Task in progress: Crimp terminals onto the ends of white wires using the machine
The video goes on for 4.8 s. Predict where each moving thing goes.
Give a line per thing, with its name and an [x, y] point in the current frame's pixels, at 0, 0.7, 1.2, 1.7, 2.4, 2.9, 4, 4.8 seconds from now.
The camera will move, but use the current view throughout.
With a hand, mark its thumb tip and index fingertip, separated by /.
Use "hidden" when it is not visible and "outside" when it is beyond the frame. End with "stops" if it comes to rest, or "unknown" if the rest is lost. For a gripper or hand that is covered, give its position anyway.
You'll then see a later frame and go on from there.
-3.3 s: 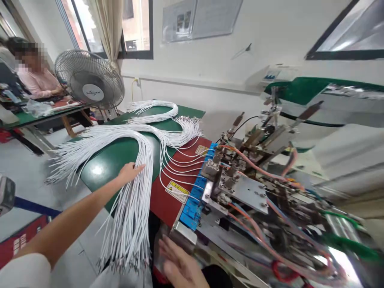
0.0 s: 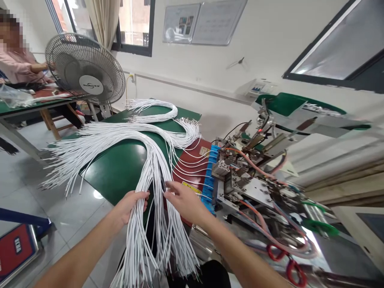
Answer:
large bundle of white wires: [133, 136] [130, 137] [131, 136] [132, 136] [138, 136] [141, 136] [149, 138] [161, 141]
left hand: [150, 194]/[149, 194] [146, 188]/[148, 197] [147, 193]/[145, 195] unknown
right hand: [167, 191]/[164, 182] [145, 210]/[148, 210] [155, 238]/[154, 228] [175, 271]/[176, 250] [167, 252]/[167, 241] [148, 198]/[150, 197] [165, 249]/[168, 229] [201, 259]/[196, 269]

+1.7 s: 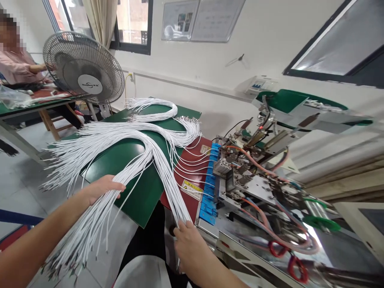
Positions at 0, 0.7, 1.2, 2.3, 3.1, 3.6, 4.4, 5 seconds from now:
large bundle of white wires: [133, 135] [139, 135] [142, 135] [149, 137] [160, 139] stops
single white wire: hidden hidden hidden [192, 219] [189, 221] [190, 220] [192, 227] [196, 201]
right hand: [178, 269]/[179, 249] [171, 251]/[170, 240] [150, 197]/[152, 196] [169, 248]/[171, 228] [205, 257]/[200, 267] [206, 256]/[196, 243] outside [254, 252]/[245, 244]

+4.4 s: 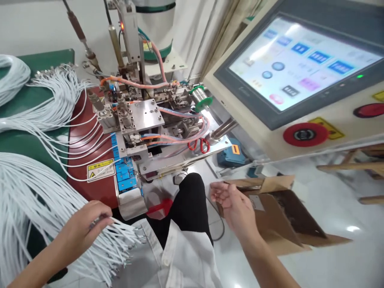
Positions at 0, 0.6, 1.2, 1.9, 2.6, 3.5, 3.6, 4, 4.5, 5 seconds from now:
single white wire: [115, 220] [95, 199] [90, 202] [88, 204] [86, 201] [82, 203] [81, 204] [85, 204] stops
left hand: [112, 217]/[113, 218] [129, 195]/[137, 187] [130, 180]/[136, 180] [127, 181]/[133, 180] [123, 178]/[127, 181] [121, 178]/[122, 182] [120, 178]/[121, 180] [126, 180]/[128, 178] stops
right hand: [230, 184]/[215, 187] [158, 197]/[155, 192] [141, 175]/[134, 177] [133, 174]/[133, 178] [128, 175]/[130, 179] [125, 176]/[128, 183] [125, 178]/[127, 184] [127, 175]/[129, 177] [128, 175]/[130, 177] [131, 175]/[132, 177]

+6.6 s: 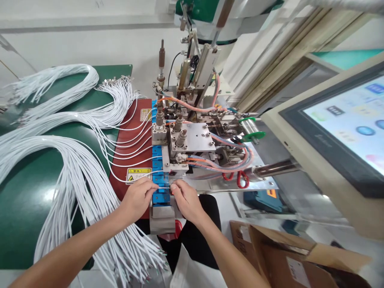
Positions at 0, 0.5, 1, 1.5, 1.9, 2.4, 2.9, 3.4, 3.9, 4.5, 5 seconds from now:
single white wire: [121, 202] [120, 200] [131, 196] stops
single white wire: hidden hidden hidden hidden [173, 200] [165, 199] [165, 197] [165, 193] stops
left hand: [154, 187]/[159, 189] [154, 188]/[158, 190] [151, 217]/[149, 218] [144, 235]/[136, 238] [164, 199]/[170, 198] [175, 196]/[180, 183] [175, 195]/[180, 192] [175, 191]/[174, 197] [172, 194]/[173, 197] [171, 191]/[168, 195] [172, 191]/[169, 194]
right hand: [173, 184]/[174, 193] [174, 181]/[176, 194] [199, 182]/[191, 193] [203, 186]/[196, 197] [206, 196]/[187, 193] [184, 194]/[180, 195] [182, 195]/[178, 194] [178, 190]/[174, 194] [179, 193]/[177, 195] [175, 190]/[174, 199] [174, 188]/[173, 193]

